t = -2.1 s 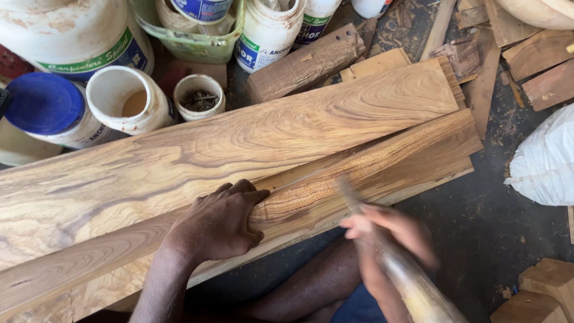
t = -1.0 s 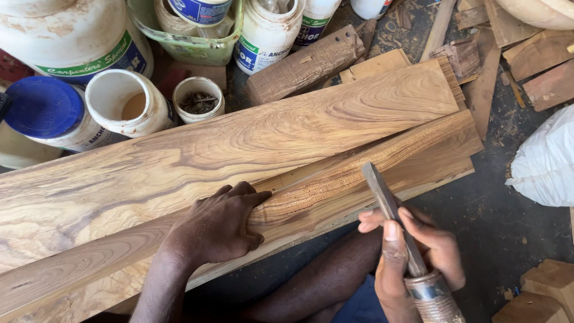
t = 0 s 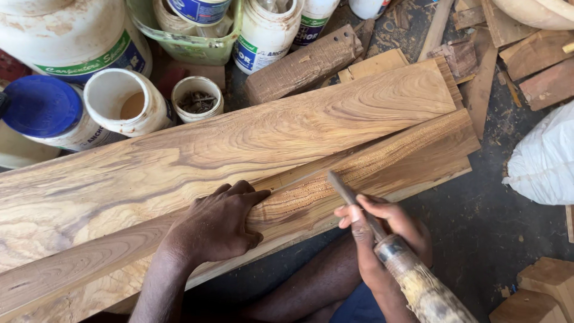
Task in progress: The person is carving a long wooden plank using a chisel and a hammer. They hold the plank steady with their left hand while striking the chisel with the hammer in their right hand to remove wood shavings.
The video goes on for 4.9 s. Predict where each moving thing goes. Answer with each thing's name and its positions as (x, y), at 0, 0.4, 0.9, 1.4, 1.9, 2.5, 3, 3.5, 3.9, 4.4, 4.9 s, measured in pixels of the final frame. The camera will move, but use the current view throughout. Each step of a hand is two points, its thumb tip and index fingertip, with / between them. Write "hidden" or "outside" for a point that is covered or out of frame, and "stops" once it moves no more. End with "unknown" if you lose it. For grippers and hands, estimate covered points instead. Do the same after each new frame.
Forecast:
steel chisel with worn wooden handle: (388, 246) (391, 243) (421, 264) (389, 249) (396, 250) (392, 257) (398, 254) (419, 300) (408, 299) (407, 293) (407, 289)
long narrow wooden plank: (272, 206) (269, 208) (272, 209) (274, 209) (275, 206) (271, 206) (271, 205) (270, 205) (273, 204) (280, 193) (312, 186)
left hand: (252, 242)/(265, 192) (252, 242)/(263, 192) (253, 239)/(265, 191) (251, 239)/(265, 191) (252, 237)/(266, 190) (253, 238)/(264, 191) (254, 239)/(264, 190) (254, 241)/(264, 191) (256, 241)/(267, 192) (265, 235)/(283, 181) (370, 196)/(407, 158)
right hand: (356, 212)/(361, 200) (358, 211)/(362, 201) (382, 209)/(391, 193) (358, 217)/(362, 200) (364, 216)/(368, 204) (377, 224)/(370, 213) (366, 220)/(372, 206) (378, 243)/(387, 229) (370, 243)/(383, 229) (391, 260)/(392, 253) (397, 257)/(394, 246)

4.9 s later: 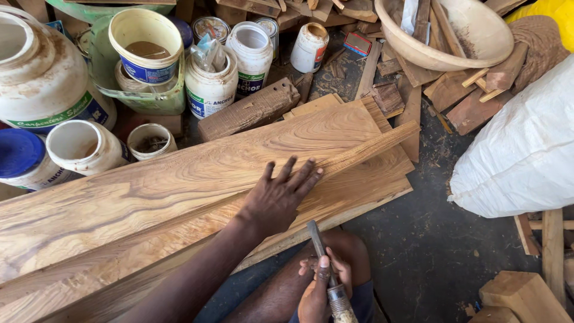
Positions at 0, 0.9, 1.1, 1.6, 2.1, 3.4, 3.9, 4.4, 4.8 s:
steel chisel with worn wooden handle: (335, 290) (322, 271) (295, 243) (365, 252) (339, 270) (297, 228) (322, 252) (304, 243) (316, 249)
long narrow wooden plank: (249, 199) (228, 206) (218, 196) stops
left hand: (295, 204)/(319, 168) (240, 153)/(241, 149) (249, 160)/(251, 158) (251, 169)/(247, 167) (252, 173)/(248, 171) (248, 169)/(244, 167) stops
right hand: (325, 259)/(325, 251) (294, 246)/(301, 243) (272, 223)/(278, 221) (353, 246)/(339, 238) (315, 237)/(305, 237) (273, 204)/(281, 200) (310, 213)/(296, 215) (286, 208)/(294, 208) (301, 216)/(288, 207)

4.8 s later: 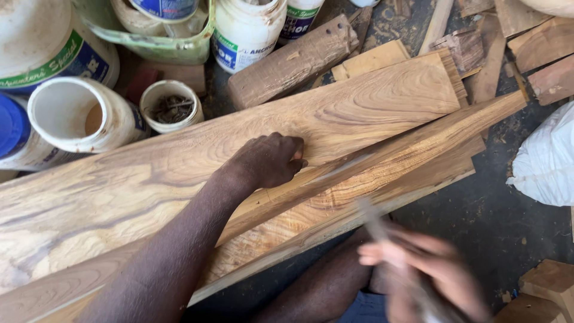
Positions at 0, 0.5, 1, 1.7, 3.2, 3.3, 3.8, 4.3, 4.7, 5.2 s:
steel chisel with worn wooden handle: (429, 302) (400, 293) (424, 292) (407, 276) (404, 276) (423, 290) (460, 311) (405, 291) (407, 278) (412, 269)
right hand: (402, 250)/(371, 226) (361, 241)/(358, 234) (389, 229)/(363, 224) (369, 238)/(374, 232) (366, 236)/(369, 231) (379, 224)/(354, 214) (438, 260)/(416, 232) (368, 251)/(374, 242) (370, 242)/(373, 233) (371, 232)/(375, 225)

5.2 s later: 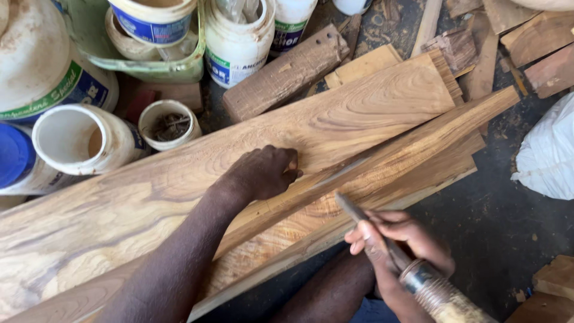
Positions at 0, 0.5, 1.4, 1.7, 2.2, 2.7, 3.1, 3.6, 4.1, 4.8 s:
steel chisel with worn wooden handle: (414, 272) (451, 311) (405, 268) (458, 313) (406, 279) (420, 275) (424, 279) (460, 317) (410, 272) (439, 302)
right hand: (371, 236)/(376, 229) (377, 210)/(369, 209) (362, 221)/(370, 210) (430, 246)/(435, 234) (365, 232)/(372, 229) (379, 235)/(382, 228) (383, 237)/(387, 230) (424, 248)/(416, 227) (378, 215)/(362, 213) (394, 212)/(390, 196)

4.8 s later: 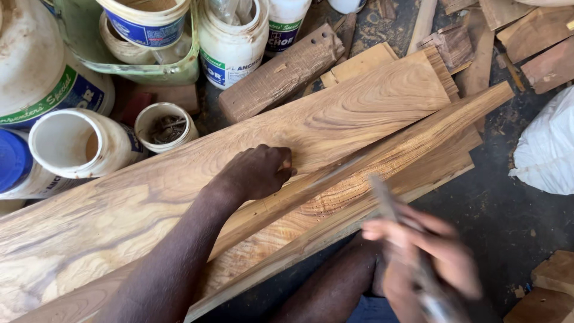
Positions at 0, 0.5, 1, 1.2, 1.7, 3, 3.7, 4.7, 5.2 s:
steel chisel with worn wooden handle: (433, 298) (410, 296) (416, 277) (419, 286) (430, 317) (408, 291) (419, 275) (396, 283) (408, 301)
long narrow wooden plank: (267, 209) (269, 213) (307, 236) (316, 260) (281, 257) (244, 217) stops
left hand: (291, 174)/(284, 171) (324, 186)/(312, 174) (374, 218)/(342, 203) (329, 205)/(308, 187) (293, 287)/(264, 253) (296, 165)/(290, 148) stops
right hand: (387, 211)/(382, 195) (402, 248)/(406, 246) (400, 237)/(396, 235) (405, 247)/(400, 244) (418, 267)/(413, 271) (363, 258)/(355, 252) (379, 243)/(355, 242) (353, 245)/(359, 223) (376, 240)/(351, 221)

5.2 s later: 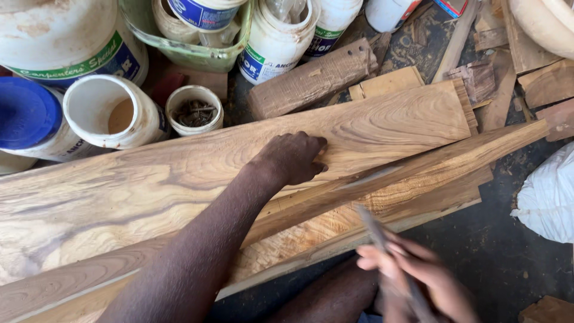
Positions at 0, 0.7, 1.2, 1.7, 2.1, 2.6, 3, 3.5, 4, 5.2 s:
steel chisel with worn wooden handle: (425, 313) (416, 302) (430, 306) (425, 308) (437, 309) (404, 303) (404, 293) (406, 296) (438, 317) (449, 320)
right hand: (399, 251)/(373, 231) (370, 259)/(364, 245) (421, 278)/(394, 258) (402, 264)/(383, 248) (388, 261)/(380, 242) (372, 237)/(351, 232) (364, 250)/(371, 235) (375, 233)/(348, 219) (425, 266)/(397, 230) (441, 296)/(431, 256)

